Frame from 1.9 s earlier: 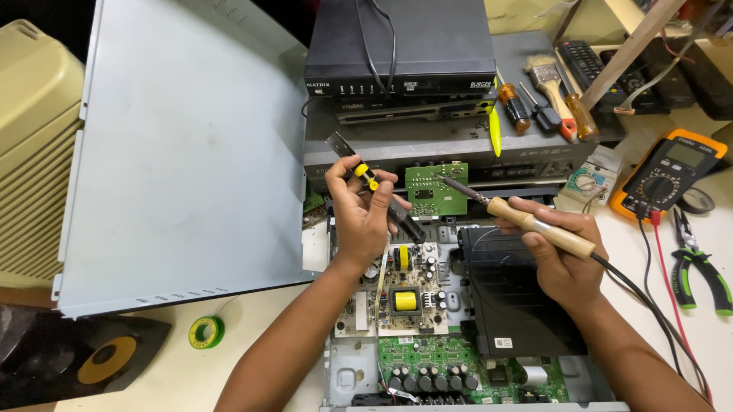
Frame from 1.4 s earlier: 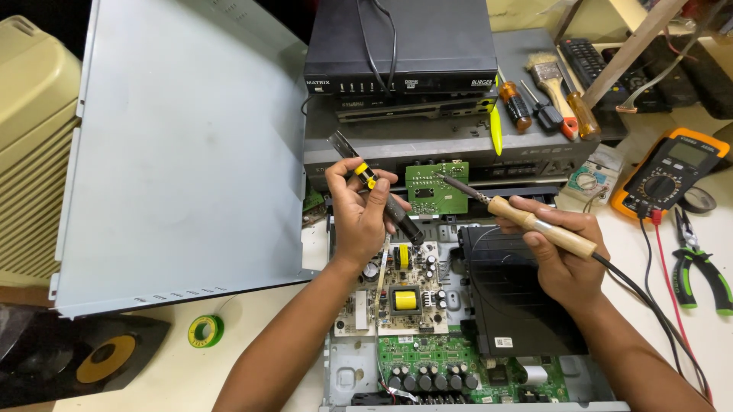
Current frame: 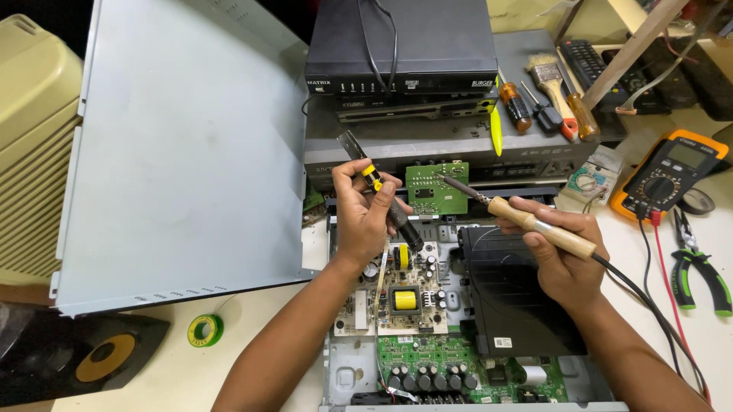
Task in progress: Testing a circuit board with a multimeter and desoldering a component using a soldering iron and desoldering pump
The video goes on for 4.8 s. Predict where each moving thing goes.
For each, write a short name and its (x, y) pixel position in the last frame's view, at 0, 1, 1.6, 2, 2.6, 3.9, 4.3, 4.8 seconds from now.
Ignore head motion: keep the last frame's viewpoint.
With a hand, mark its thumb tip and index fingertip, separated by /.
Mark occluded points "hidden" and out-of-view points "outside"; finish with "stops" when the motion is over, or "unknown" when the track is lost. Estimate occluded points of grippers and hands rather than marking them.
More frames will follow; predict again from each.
black and yellow desoldering pump: (379, 189) (379, 166) (397, 170) (393, 161) (348, 147) (344, 148) (344, 150) (369, 158)
soldering iron with wooden handle: (518, 217) (535, 216) (534, 217) (531, 217) (521, 216) (520, 215) (520, 216) (537, 217)
left hand: (390, 182)/(372, 169) (385, 172)/(345, 124) (410, 182)/(405, 162) (405, 172)/(398, 151) (350, 149)/(330, 115) (364, 163)/(308, 112) (358, 157)/(315, 111) (379, 167)/(371, 142)
right hand: (533, 238)/(543, 220) (553, 237)/(562, 218) (552, 237)/(561, 219) (547, 237)/(558, 218) (536, 236)/(547, 217) (536, 237)/(545, 219) (536, 237)/(547, 218) (555, 237)/(566, 217)

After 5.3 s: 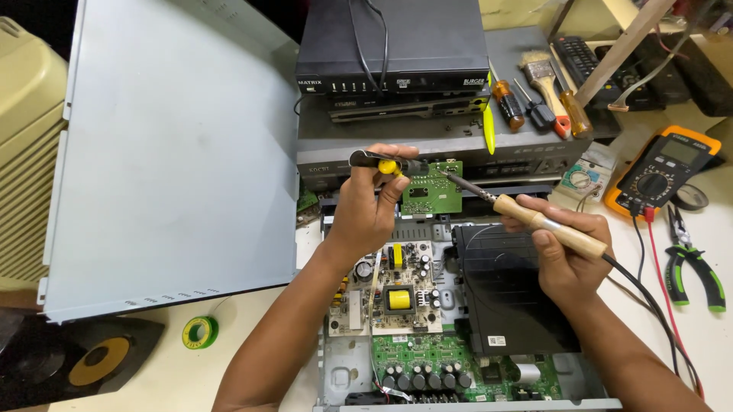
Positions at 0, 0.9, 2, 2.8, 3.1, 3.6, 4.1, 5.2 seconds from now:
black and yellow desoldering pump: (392, 164) (404, 176) (343, 147) (363, 163) (353, 157) (353, 158) (368, 164) (376, 154)
soldering iron with wooden handle: (525, 215) (522, 216) (501, 221) (494, 218) (489, 217) (492, 217) (524, 220) (520, 221)
left hand: (404, 177)/(398, 156) (415, 188)/(412, 166) (358, 161)/(324, 108) (383, 179)/(324, 129) (375, 175)/(340, 130) (375, 175)/(347, 139) (375, 174)/(366, 145) (389, 169)/(371, 146)
right hand: (541, 236)/(552, 219) (538, 237)/(550, 220) (518, 243)/(519, 221) (511, 240)/(512, 220) (505, 243)/(504, 219) (508, 241)/(506, 218) (544, 236)/(545, 216) (540, 238)/(541, 219)

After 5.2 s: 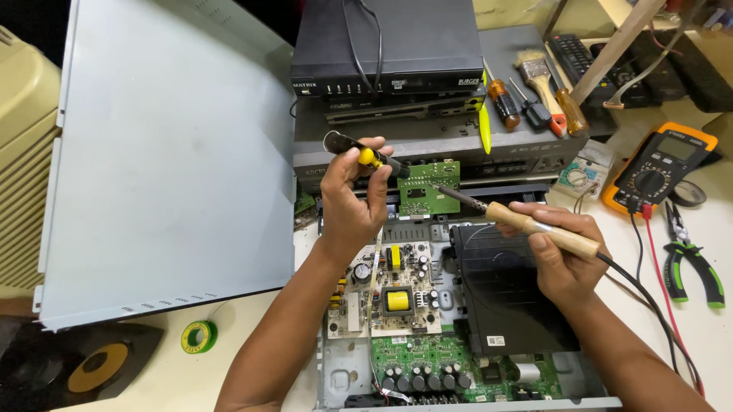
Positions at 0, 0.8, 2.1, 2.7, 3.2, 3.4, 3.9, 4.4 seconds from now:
black and yellow desoldering pump: (371, 157) (401, 160) (341, 157) (349, 160) (335, 153) (329, 151) (339, 155) (368, 164)
soldering iron with wooden handle: (517, 221) (516, 222) (512, 219) (512, 219) (512, 219) (512, 219) (512, 219) (540, 217)
left hand: (384, 171)/(366, 148) (417, 177)/(414, 155) (346, 159)/(262, 116) (361, 167)/(297, 116) (348, 161)/(295, 124) (336, 155)/(291, 113) (337, 156)/(324, 121) (375, 174)/(365, 150)
right hand: (537, 238)/(538, 218) (536, 239)/(538, 218) (530, 235)/(532, 217) (529, 235)/(531, 217) (528, 235)/(534, 217) (528, 235)/(533, 217) (529, 234)/(532, 216) (564, 228)/(568, 214)

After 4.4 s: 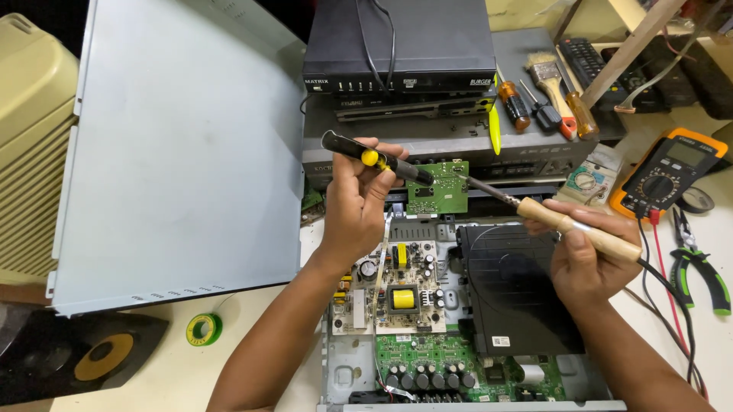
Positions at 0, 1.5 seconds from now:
black and yellow desoldering pump: (381, 160) (406, 177)
left hand: (388, 171)/(379, 147) (416, 189)/(414, 160)

